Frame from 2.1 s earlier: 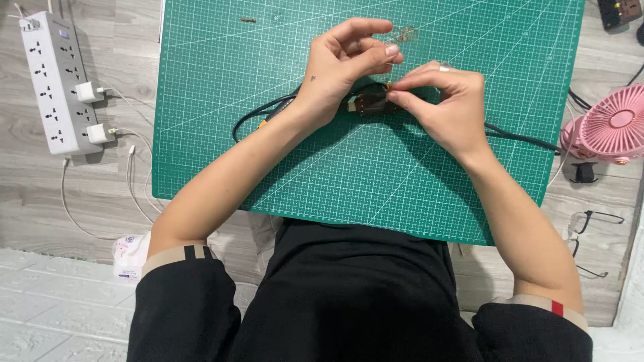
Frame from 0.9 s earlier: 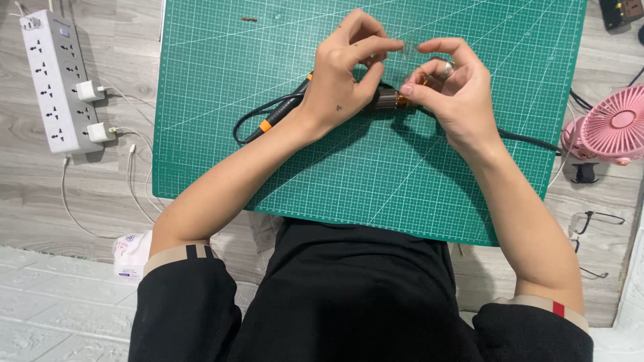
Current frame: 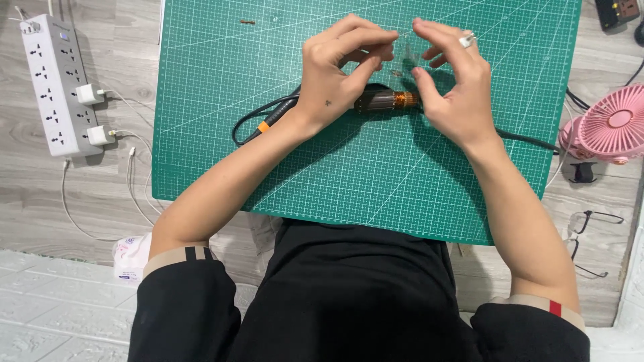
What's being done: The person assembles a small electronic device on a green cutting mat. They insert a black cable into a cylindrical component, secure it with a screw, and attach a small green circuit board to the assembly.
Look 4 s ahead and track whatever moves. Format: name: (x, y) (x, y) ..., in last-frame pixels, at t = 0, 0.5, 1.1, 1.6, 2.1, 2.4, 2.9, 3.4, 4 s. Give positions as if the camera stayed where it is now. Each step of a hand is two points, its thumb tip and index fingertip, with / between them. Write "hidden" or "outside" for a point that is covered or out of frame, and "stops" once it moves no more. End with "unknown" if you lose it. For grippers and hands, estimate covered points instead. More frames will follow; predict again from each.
small motor armature with copper windings: (382, 101) (382, 101) (382, 101) (382, 101) (411, 89) (399, 49) (389, 34) (402, 73) (403, 110)
tangle of thin copper wire: (404, 58) (396, 71) (392, 5) (414, 18) (434, 30) (445, 36) outside (462, 13) (509, 21)
left hand: (381, 58)/(396, 37) (390, 52)/(381, 52) (348, 6)/outside (411, 99)/(400, 67) (406, 97)/(410, 69) (396, 54)/(399, 31) (381, 28)/(395, 24) (399, 66)/(410, 54) (413, 105)/(419, 91)
right hand: (418, 72)/(414, 26) (403, 79)/(406, 75) (450, 55)/(442, 53) (435, 66)/(447, 54) (456, 44)/(461, 46) (464, 38)/(470, 39) (475, 49)/outside (432, 72)/(429, 29) (444, 62)/(435, 62)

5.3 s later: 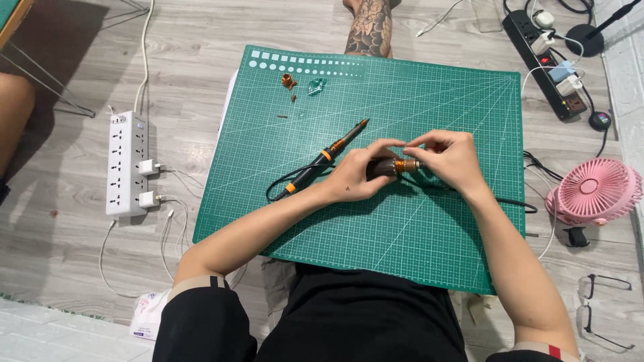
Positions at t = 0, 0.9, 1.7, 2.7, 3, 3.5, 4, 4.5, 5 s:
small motor armature with copper windings: (389, 167) (394, 171) (366, 134) (394, 172) (402, 167) (380, 159) (357, 128) (361, 138) (365, 147)
tangle of thin copper wire: (413, 144) (408, 149) (403, 153) hidden hidden hidden (401, 150) (386, 161) (390, 161)
left hand: (392, 179)/(404, 144) (393, 181)/(404, 150) (377, 140)/(372, 119) (392, 178)/(402, 158) (392, 164)/(405, 160) (390, 165)/(392, 146) (362, 136)/(360, 116) (376, 150)/(364, 121) (384, 166)/(373, 134)
right hand: (411, 153)/(410, 146) (408, 148)/(408, 150) (409, 150)/(400, 152) (408, 153)/(406, 158) (415, 149)/(416, 154) (407, 151)/(398, 148) (405, 153)/(399, 147) (395, 157)/(395, 156) (397, 156)/(395, 156)

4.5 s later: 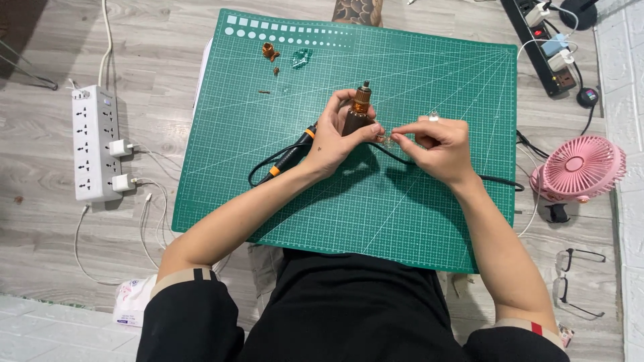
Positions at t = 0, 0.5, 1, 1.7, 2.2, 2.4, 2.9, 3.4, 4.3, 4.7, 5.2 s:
small motor armature with copper windings: (358, 112) (363, 123) (369, 136) (367, 131) (368, 133) (366, 128) (361, 123) (355, 121) (358, 121) (356, 121) (353, 124)
tangle of thin copper wire: (385, 139) (389, 139) hidden hidden (385, 142) (382, 151) (384, 122) (390, 137) (383, 138) (400, 112) (398, 129)
left hand: (375, 125)/(361, 92) (382, 144)/(372, 107) (385, 151)/(382, 123) (384, 140)/(373, 118) (384, 141)/(373, 121) (384, 139)/(370, 119) (376, 131)/(357, 112) stops
right hand: (395, 134)/(395, 134) (397, 133)/(395, 133) (398, 126)/(398, 131) (399, 131)/(402, 134) (390, 141)/(388, 138) (390, 143)/(388, 138) (388, 140)/(385, 144) (399, 126)/(393, 125) (389, 128)/(385, 141) (400, 129)/(390, 128) (387, 150)/(389, 138)

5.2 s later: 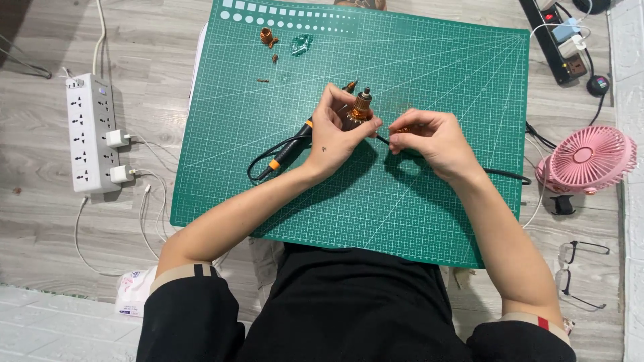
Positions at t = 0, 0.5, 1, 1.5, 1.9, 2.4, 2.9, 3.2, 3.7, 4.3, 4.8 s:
small motor armature with copper windings: (355, 114) (353, 110) (355, 111) (360, 114) (363, 119) (369, 128) (376, 138) (372, 136) (363, 126) (368, 136) (351, 118)
tangle of thin copper wire: (402, 119) (406, 105) (395, 127) (408, 103) (408, 113) (417, 124) (425, 130) (419, 154) (388, 139) (394, 137) (380, 118)
left hand: (379, 119)/(354, 102) (373, 115)/(349, 99) (376, 117)/(350, 100) (382, 122)/(357, 103) (393, 137)/(372, 92) (392, 142)/(391, 103) (395, 156)/(405, 127) (396, 146)/(399, 128) (389, 136)/(387, 114) (394, 155)/(397, 130) (381, 129)/(377, 106)
right hand: (391, 140)/(394, 128) (389, 122)/(389, 138) (393, 136)/(392, 116) (397, 133)/(393, 130) (416, 109)/(413, 107) (477, 83)/(478, 78) (484, 75)/(489, 76) (449, 87)/(456, 66) (390, 147)/(420, 127) (430, 112)/(472, 115) (398, 150)/(406, 162)

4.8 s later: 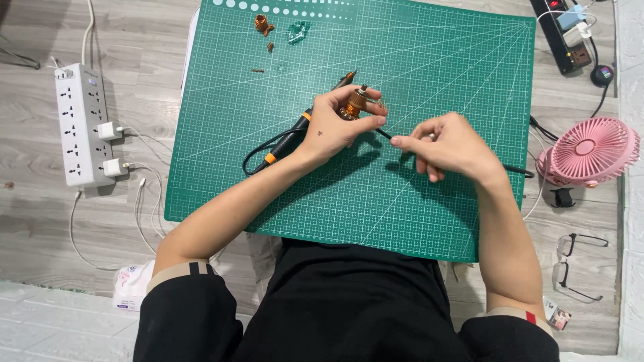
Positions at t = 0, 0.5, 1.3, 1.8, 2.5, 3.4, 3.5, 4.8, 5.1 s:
small motor armature with copper windings: (352, 107) (352, 108) (365, 122) (358, 115) (361, 118) (357, 114) (355, 113) (345, 104) (351, 110)
tangle of thin copper wire: (382, 107) (389, 112) (400, 122) (400, 139) (427, 146) (424, 141) (424, 139) (424, 137) (437, 145)
left hand: (383, 119)/(380, 94) (387, 121)/(383, 96) (388, 126)/(396, 107) (387, 120)/(389, 99) (387, 122)/(387, 105) (383, 114)/(383, 101) (382, 113)/(382, 99) (375, 104)/(372, 89) (383, 109)/(379, 94)
right hand: (401, 141)/(409, 153) (431, 118)/(429, 115) (398, 128)/(397, 116) (398, 145)/(398, 137) (423, 113)/(426, 98) (415, 125)/(417, 110) (415, 128)/(415, 113) (418, 119)/(415, 105) (434, 100)/(435, 103)

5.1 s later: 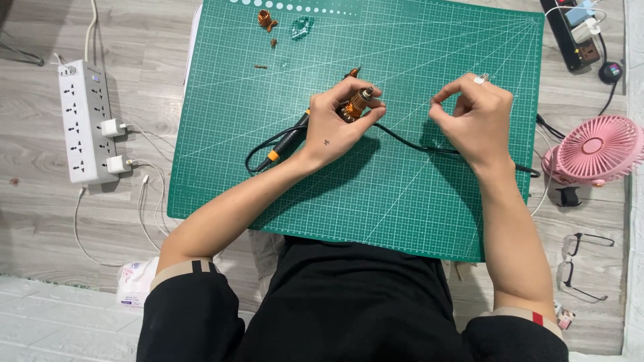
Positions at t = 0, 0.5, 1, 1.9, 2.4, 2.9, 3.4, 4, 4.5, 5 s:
small motor armature with copper windings: (354, 108) (342, 91) (351, 102) (368, 123) stops
tangle of thin copper wire: (439, 143) (443, 130) (456, 127) (440, 120) (431, 117) (435, 116) (415, 113) (408, 112) (408, 106) (406, 111)
left hand: (385, 107)/(382, 92) (376, 88)/(366, 75) (379, 125)/(385, 120) unknown
right hand: (437, 98)/(438, 101) (442, 86)/(436, 83) (458, 97)/(450, 76) (450, 101)/(427, 93) (442, 102)/(419, 92) (442, 103)/(420, 94) (429, 111)/(418, 97) (412, 115)/(416, 107) (418, 105)/(412, 97) (401, 122)/(404, 103)

